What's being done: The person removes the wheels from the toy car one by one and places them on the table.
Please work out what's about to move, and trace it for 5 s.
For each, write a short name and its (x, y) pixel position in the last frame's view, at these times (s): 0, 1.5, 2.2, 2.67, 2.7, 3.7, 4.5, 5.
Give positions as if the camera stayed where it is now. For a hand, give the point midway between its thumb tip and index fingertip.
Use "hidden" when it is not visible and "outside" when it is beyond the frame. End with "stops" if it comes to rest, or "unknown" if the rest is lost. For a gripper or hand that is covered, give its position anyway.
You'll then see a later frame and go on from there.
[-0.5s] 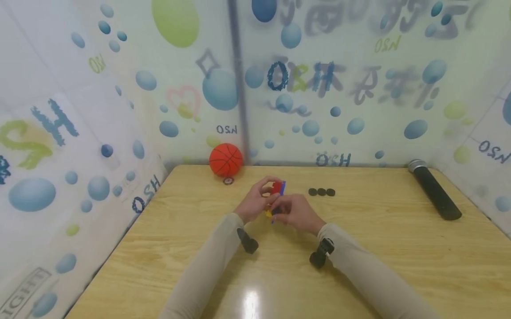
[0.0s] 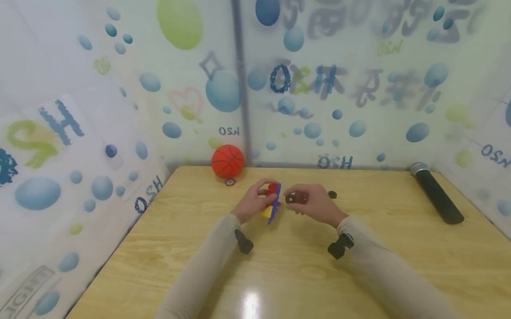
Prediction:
red, yellow and blue toy car: (273, 201) (269, 204) (270, 204) (271, 205) (271, 205) (277, 208) (283, 207) (285, 199)
small black toy wheel: (290, 199) (342, 190) (343, 194) (341, 194) (341, 194) hidden (342, 195) (342, 195)
left hand: (272, 189) (270, 194) (271, 194) (274, 196) (274, 197) (280, 199) (282, 202) (267, 198)
right hand: (279, 203) (336, 193) (337, 195) (335, 195) (335, 195) (297, 194) (287, 204) (292, 196)

